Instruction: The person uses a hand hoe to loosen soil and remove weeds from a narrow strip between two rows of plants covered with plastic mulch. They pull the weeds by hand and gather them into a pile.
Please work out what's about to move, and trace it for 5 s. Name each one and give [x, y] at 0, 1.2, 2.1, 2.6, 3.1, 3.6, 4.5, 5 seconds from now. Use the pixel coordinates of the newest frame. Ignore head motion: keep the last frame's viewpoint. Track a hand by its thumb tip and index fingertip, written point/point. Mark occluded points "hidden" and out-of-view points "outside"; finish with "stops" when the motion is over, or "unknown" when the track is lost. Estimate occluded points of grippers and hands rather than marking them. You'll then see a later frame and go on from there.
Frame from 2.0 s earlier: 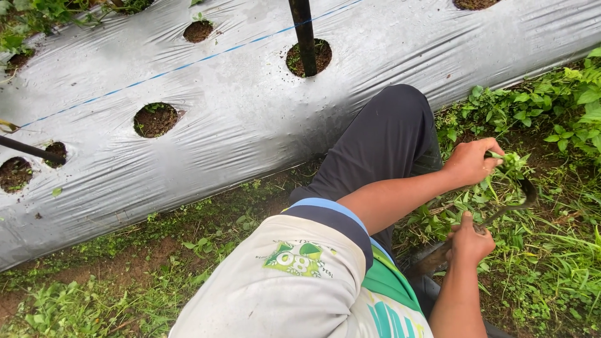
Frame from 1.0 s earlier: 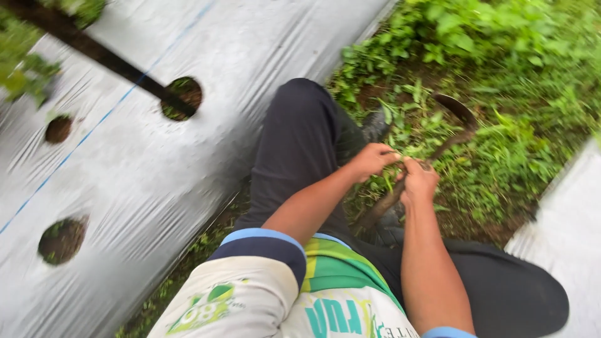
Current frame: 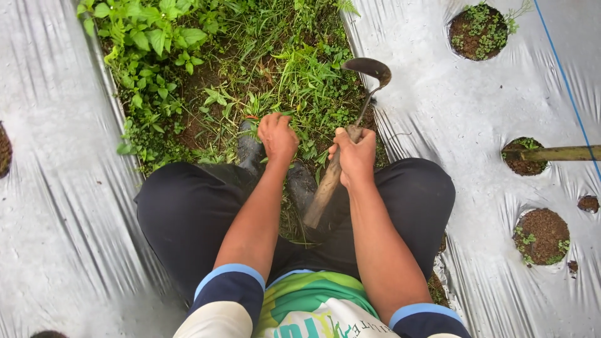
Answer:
hand hoe with wooden handle: [354, 133] [354, 68] [340, 63] [330, 54] [400, 66] [471, 120] [474, 113] [482, 109]
left hand: [287, 131]/[288, 121] [361, 39]/[365, 56] [347, 39]/[357, 55] [336, 20]/[351, 35] [424, 23]/[426, 40] [454, 61]/[458, 55] [467, 57]/[462, 55] [480, 39]/[476, 37]
right hand: [340, 129]/[351, 131] [341, 68]/[352, 61] [455, 46]/[458, 47] [428, 36]/[428, 39] [378, 81]/[390, 69] [449, 114]/[455, 115] [463, 106]/[469, 113] [469, 102]/[477, 110]

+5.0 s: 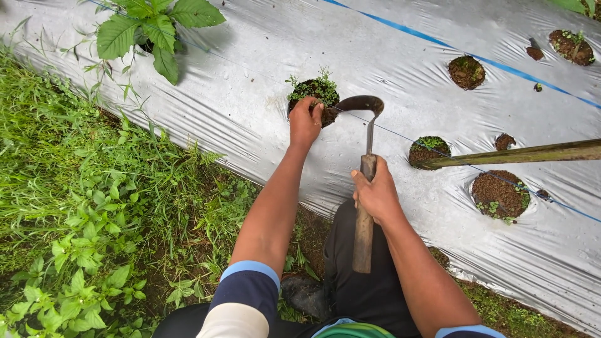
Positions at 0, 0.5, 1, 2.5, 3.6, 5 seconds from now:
hand hoe with wooden handle: [368, 163] [375, 138] [370, 141] [372, 138] [358, 146] [270, 209]
tuft of small-leaved weeds: [316, 89] [316, 89] [307, 95] [299, 98] [281, 97] hidden
left hand: [320, 102]/[318, 101] [341, 97]/[319, 68] [321, 107]/[318, 103] [295, 112]/[293, 105] [294, 98]/[295, 96] [250, 214]/[246, 202]
right hand: [354, 171]/[366, 162] [360, 143]/[371, 134] [355, 147]/[366, 137] [367, 150]/[377, 125] [345, 154]/[355, 142] [266, 225]/[272, 203]

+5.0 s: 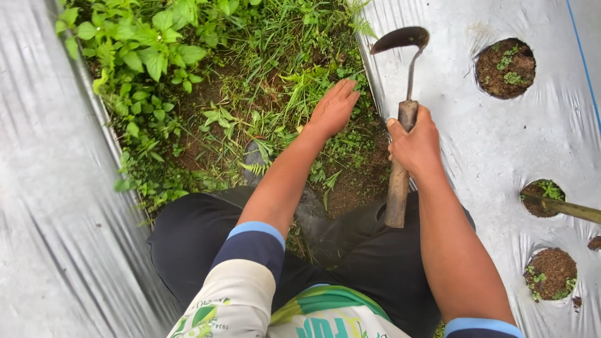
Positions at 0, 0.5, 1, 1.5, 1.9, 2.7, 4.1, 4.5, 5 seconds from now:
hand hoe with wooden handle: [408, 111] [363, 99] [358, 98] [370, 113] [361, 117] [337, 88] [341, 99] [332, 103] [324, 116]
clump of grass and weeds: [329, 80] [319, 77] [320, 81] [311, 83] [296, 95] [310, 84] [306, 107] [307, 118] [297, 132]
left hand: [349, 106]/[355, 93] [326, 76]/[323, 83] [327, 84]/[323, 88] [312, 85]/[313, 89] [281, 111]/[283, 114] [314, 82]/[308, 83] [295, 103]/[289, 107] [303, 128]/[295, 118] [282, 139]/[275, 123]
right hand: [394, 120]/[410, 108] [351, 105]/[365, 102] [347, 101]/[366, 94] [362, 115]/[370, 116] [350, 117]/[357, 120] [328, 86]/[335, 93] [330, 101]/[346, 103] [320, 101]/[335, 104] [314, 115]/[327, 117]

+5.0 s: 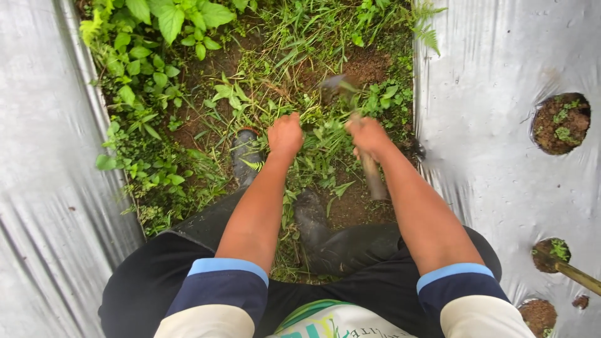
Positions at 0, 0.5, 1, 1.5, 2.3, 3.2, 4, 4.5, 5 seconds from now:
hand hoe with wooden handle: [358, 126] [375, 142] [380, 151] [384, 157] [384, 190] [384, 209] [386, 222] [392, 218] [388, 230]
clump of grass and weeds: [317, 131] [316, 132] [315, 125] [315, 121] [310, 122] [304, 132] stops
left hand: [299, 135]/[294, 116] [293, 143]/[289, 138] [276, 142]/[274, 134] [321, 146]/[313, 133] [327, 171]/[325, 157] [326, 182]/[326, 167] [352, 196]/[359, 171] [356, 178]/[351, 178] [347, 173]/[344, 170]
right hand: [350, 123]/[359, 126] [367, 145]/[382, 141] [369, 154]/[382, 151] [373, 160]/[383, 162] [373, 193]/[380, 195] [375, 217]/[385, 216] [376, 227]/[389, 229] [383, 224]/[392, 226] [372, 238]/[386, 239]

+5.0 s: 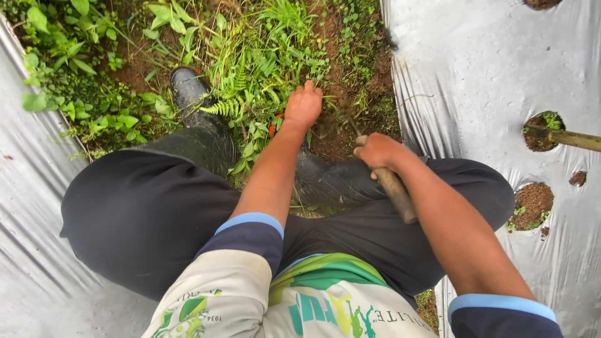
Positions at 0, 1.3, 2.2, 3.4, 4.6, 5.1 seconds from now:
hand hoe with wooden handle: [363, 143] [343, 38] [320, 105] [309, 70] [329, 126] [429, 69]
clump of grass and weeds: [266, 56] [242, 53] [242, 71] [234, 73] [246, 99] hidden
left hand: [317, 99]/[314, 97] [283, 65]/[275, 34] [286, 119]/[281, 80] [249, 100]/[236, 79] [277, 124]/[268, 123] [337, 86]/[332, 85]
right hand: [347, 152]/[364, 154] [331, 38]/[341, 50] [308, 107]/[323, 113] [300, 73]/[309, 80] [316, 138]/[328, 128] [414, 79]/[423, 80]

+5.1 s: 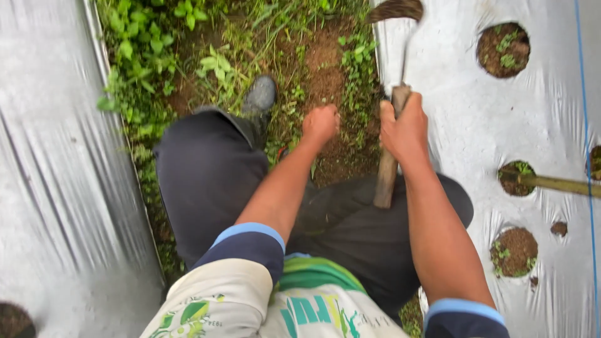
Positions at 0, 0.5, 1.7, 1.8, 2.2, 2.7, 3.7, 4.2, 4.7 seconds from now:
hand hoe with wooden handle: [401, 96] [409, 67] [393, 64] [392, 63] [389, 65] [388, 62] [393, 70] [393, 71] [385, 74]
small broadleaf weed sprig: [357, 51] [357, 51] [343, 61] [337, 82] hidden hidden hidden hidden hidden
left hand: [338, 118]/[335, 118] [370, 59]/[358, 23] [351, 73]/[353, 75] [344, 91]/[345, 92] [350, 74]/[342, 43] [340, 91]/[340, 88] [356, 61]/[357, 58] [366, 54]/[363, 55] [360, 56]/[360, 56]
right hand: [389, 102]/[398, 105] [397, 71]/[406, 81] [382, 68]/[394, 74] [387, 67]/[397, 72] [378, 70]/[388, 78] [377, 67]/[388, 74] [387, 74]/[396, 79] [385, 76]/[398, 80] [377, 77]/[388, 83]

